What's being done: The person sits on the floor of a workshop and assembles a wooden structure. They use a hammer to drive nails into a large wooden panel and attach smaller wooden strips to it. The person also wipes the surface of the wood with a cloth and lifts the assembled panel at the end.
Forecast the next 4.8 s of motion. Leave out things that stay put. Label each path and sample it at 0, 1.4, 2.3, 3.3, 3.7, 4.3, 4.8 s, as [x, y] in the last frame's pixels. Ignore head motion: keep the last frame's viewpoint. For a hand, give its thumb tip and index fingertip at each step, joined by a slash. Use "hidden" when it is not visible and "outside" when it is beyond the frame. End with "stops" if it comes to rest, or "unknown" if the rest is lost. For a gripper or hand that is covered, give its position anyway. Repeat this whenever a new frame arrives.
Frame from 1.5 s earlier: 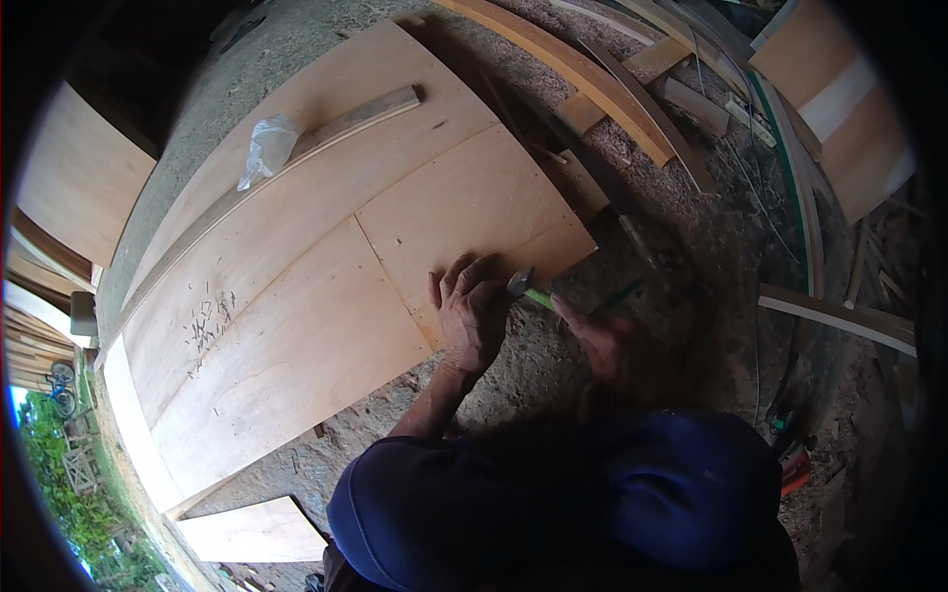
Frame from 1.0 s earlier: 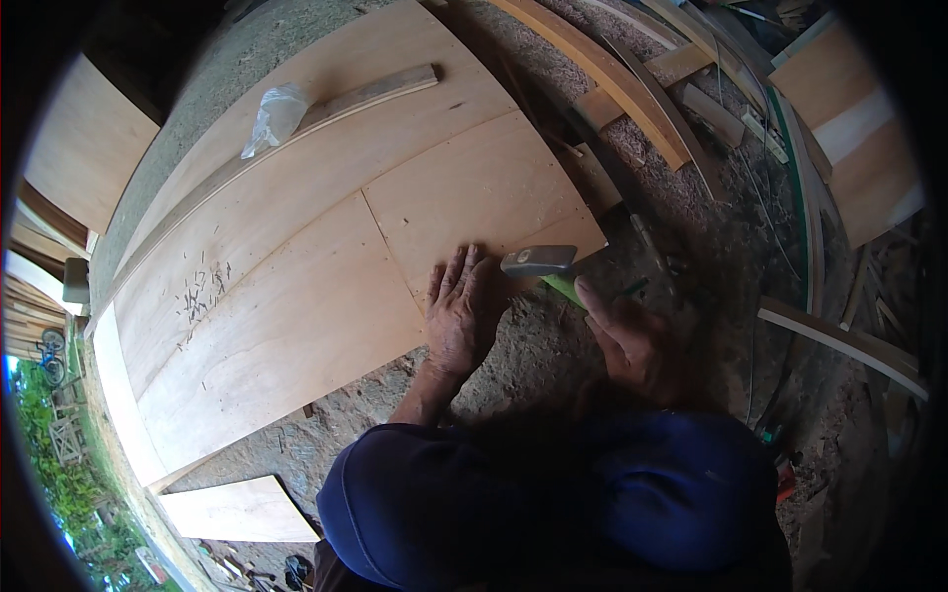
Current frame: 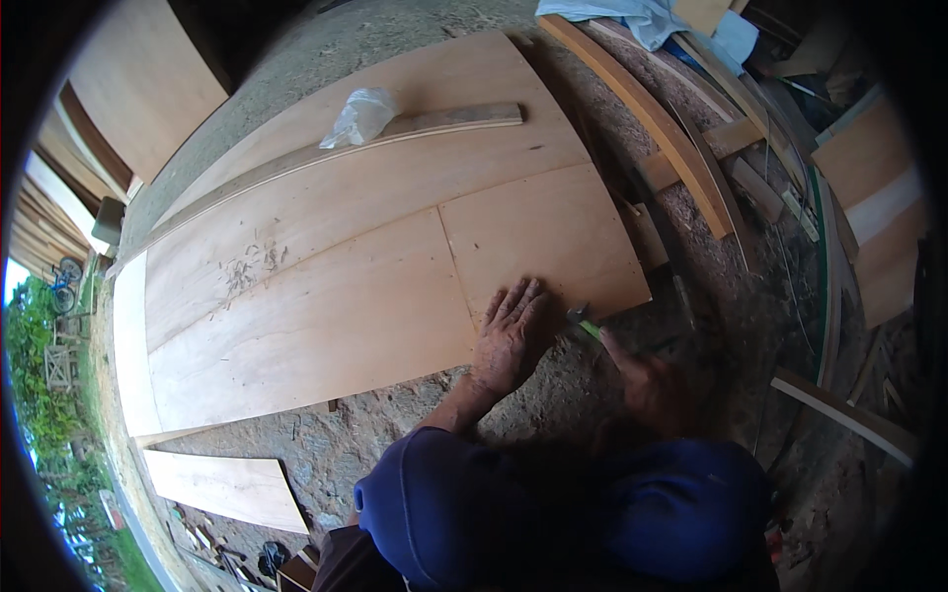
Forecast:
hammer with green handle: [588, 326] [646, 319] [687, 319] [659, 310] [673, 305] [664, 334] hidden
left hand: [552, 338]/[545, 294] [450, 260]/[453, 251] [636, 301]/[645, 292] [618, 316]/[626, 285] [610, 314]/[618, 284] [588, 320]/[591, 279] [304, 315]/[272, 308]
right hand: [634, 372]/[608, 334] [656, 369]/[661, 329] [686, 366]/[701, 328] [678, 374]/[672, 334] [682, 358]/[692, 316] [664, 371]/[665, 334] [665, 377]/[661, 354]

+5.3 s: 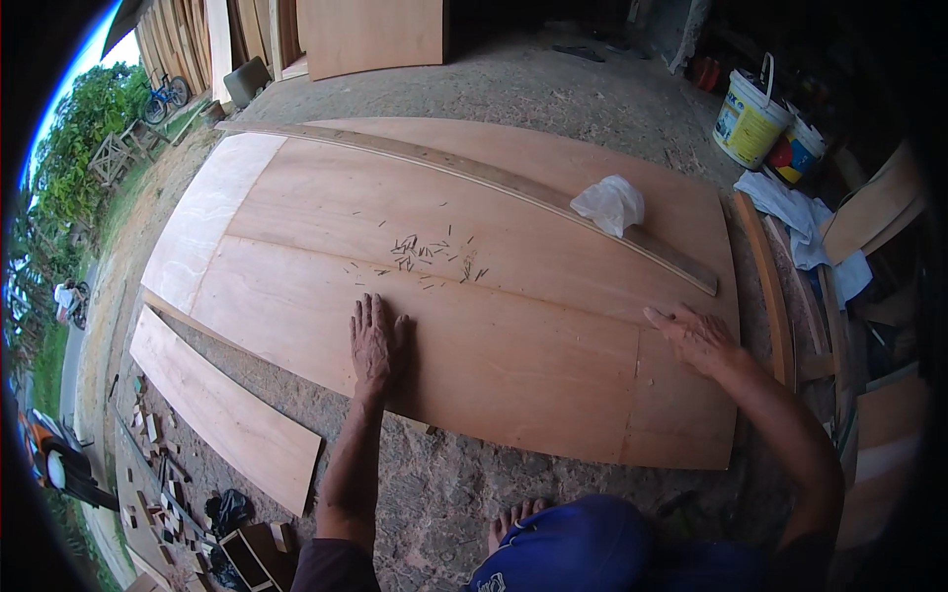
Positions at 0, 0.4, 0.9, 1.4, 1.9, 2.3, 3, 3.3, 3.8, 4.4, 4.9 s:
clear plastic bag: [610, 204] [610, 204] [608, 164] [556, 168] [430, 460] [430, 460] [430, 460] [430, 460] [430, 460] [456, 462] [422, 450]
bunch of small nails: [427, 255] [427, 255] [427, 255] [427, 255] [427, 255] [427, 255] [419, 253] [388, 292] [375, 326] hidden hidden
left hand: [410, 319]/[379, 296] [410, 329]/[379, 303] [426, 307]/[391, 284] [372, 359]/[344, 340] [388, 344]/[349, 320] [396, 274]/[356, 252] [425, 252]/[412, 224] [382, 274]/[359, 252] [358, 323]/[350, 302] [436, 453]/[446, 432] [402, 433]/[401, 443]
right hand: [679, 338]/[652, 311] [644, 209]/[665, 202] [638, 168]/[649, 166] [571, 192]/[579, 193] [491, 400]/[481, 349] [478, 288]/[494, 241] [434, 258]/[426, 221] [421, 323]/[401, 292] [393, 317]/[393, 284] [403, 365]/[397, 354] [437, 348]/[423, 333]

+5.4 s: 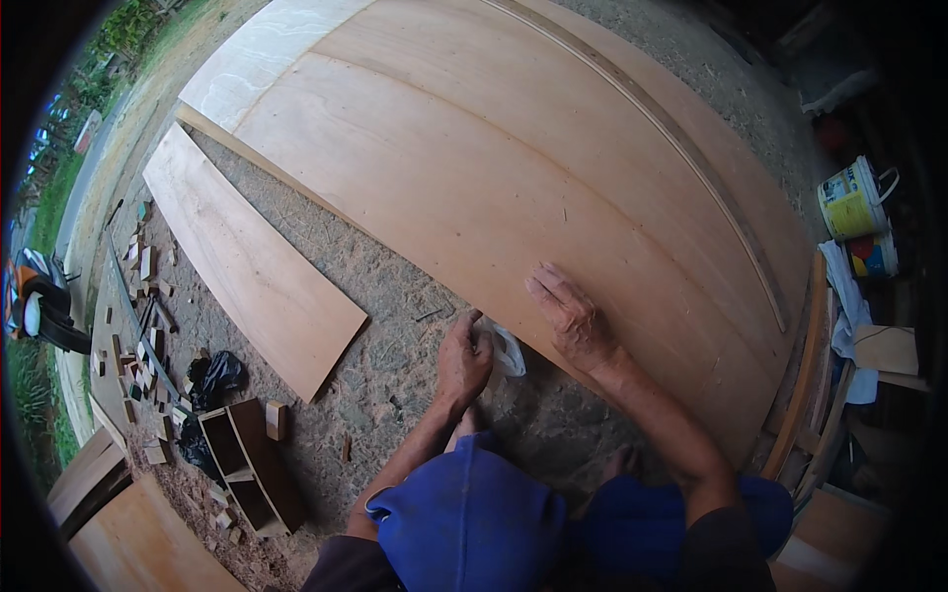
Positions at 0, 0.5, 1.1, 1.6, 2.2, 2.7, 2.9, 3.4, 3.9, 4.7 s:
clear plastic bag: [502, 349] [506, 345] [513, 349] [512, 347] [509, 347] [510, 348] [511, 346] [514, 348] [516, 352] [502, 369]
long thin wooden strip: [659, 118] [659, 118] [659, 118] [659, 118] [659, 118] [659, 118] [659, 118] [659, 118] [659, 118] [599, 55]
bunch of small nails: hidden hidden hidden [524, 312] [496, 333] hidden hidden hidden hidden hidden
left hand: [484, 335]/[479, 315] [498, 339]/[488, 311] [502, 341]/[491, 306] [500, 342]/[489, 308] [499, 350]/[487, 309] [497, 350]/[485, 306] [495, 352]/[482, 306] [497, 352]/[484, 307] [499, 356]/[490, 314] [475, 325]/[466, 315]
right hand: [552, 307]/[533, 280] [525, 337]/[515, 298] [528, 339]/[511, 300] [549, 323]/[527, 288] [534, 349]/[508, 327] [538, 342]/[515, 320] [571, 299]/[555, 272] [577, 252]/[561, 218] [563, 339]/[547, 313] [727, 243]/[740, 217]

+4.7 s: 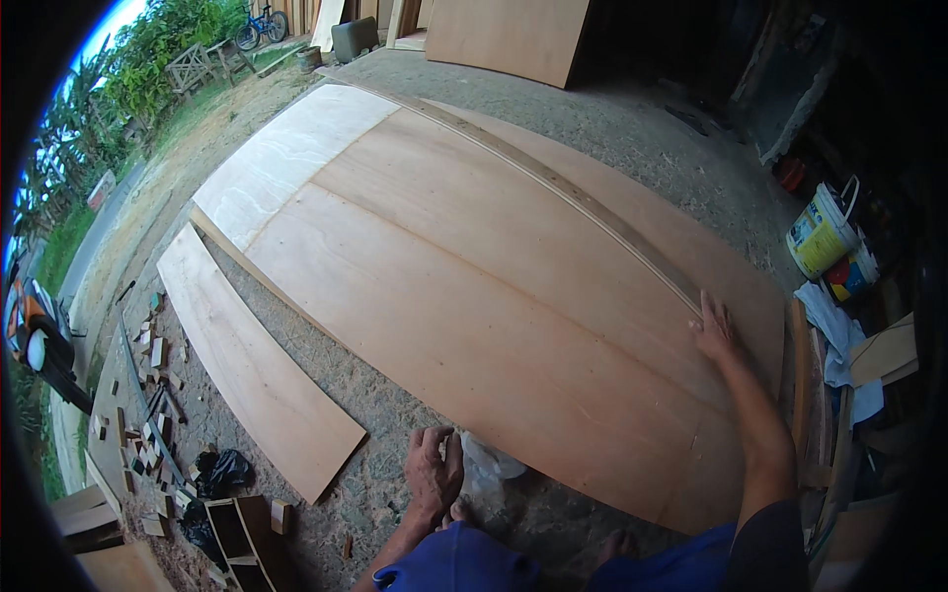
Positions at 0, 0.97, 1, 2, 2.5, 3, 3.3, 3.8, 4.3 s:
long thin wooden strip: [555, 181] [570, 173] [570, 171] [611, 171] stops
large plywood panel: [496, 266] [496, 266] [496, 266] [496, 266] [496, 266] [603, 317] [603, 324] [664, 292] [712, 179]
left hand: [462, 440]/[454, 431] [506, 377]/[484, 346] [503, 378]/[482, 347] [482, 372]/[459, 343] [417, 366]/[384, 345] [378, 381]/[373, 380] [382, 383]/[387, 393] [373, 323]/[380, 324] [472, 76]/[464, 85]
right hand: [695, 326]/[704, 299] [748, 335]/[752, 316] [748, 325]/[751, 306] [742, 333]/[754, 309] [727, 520]/[734, 513] [702, 543]/[725, 533] [724, 549]/[702, 544] [816, 520]/[788, 529] [913, 373]/[893, 399]

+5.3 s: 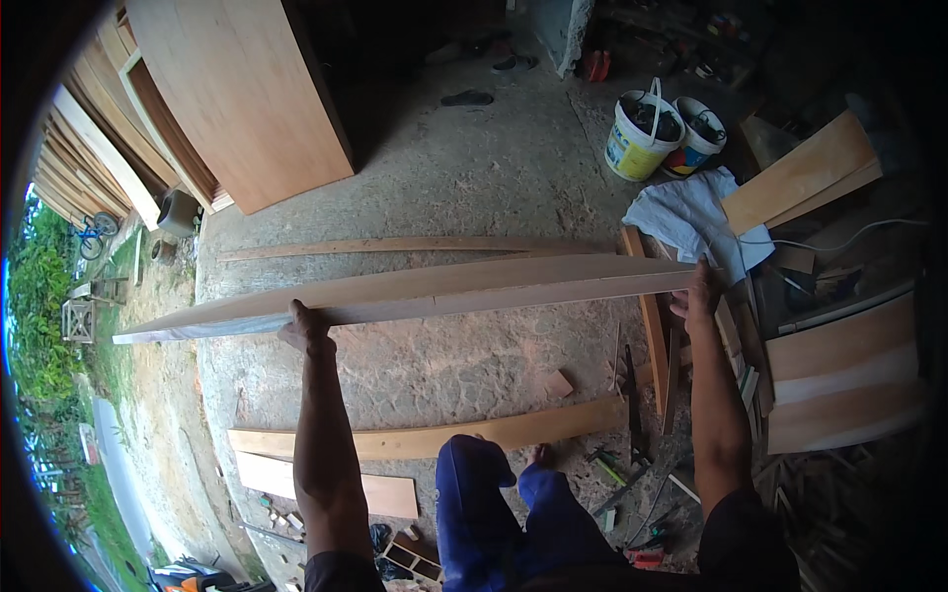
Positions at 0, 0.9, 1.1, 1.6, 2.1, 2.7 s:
large plywood panel: [419, 289] [358, 271] [377, 274] [334, 275] [303, 288] [331, 297]
left hand: [292, 298]/[301, 304] [275, 266]/[284, 276] [247, 281]/[260, 287] [259, 306]/[263, 311] [208, 300]/[218, 310] [243, 329]/[250, 335]
right hand: [698, 255]/[698, 274] [529, 259]/[509, 233] [524, 267]/[504, 247] [510, 255]/[489, 240] [525, 254]/[501, 238] [592, 288]/[575, 271]

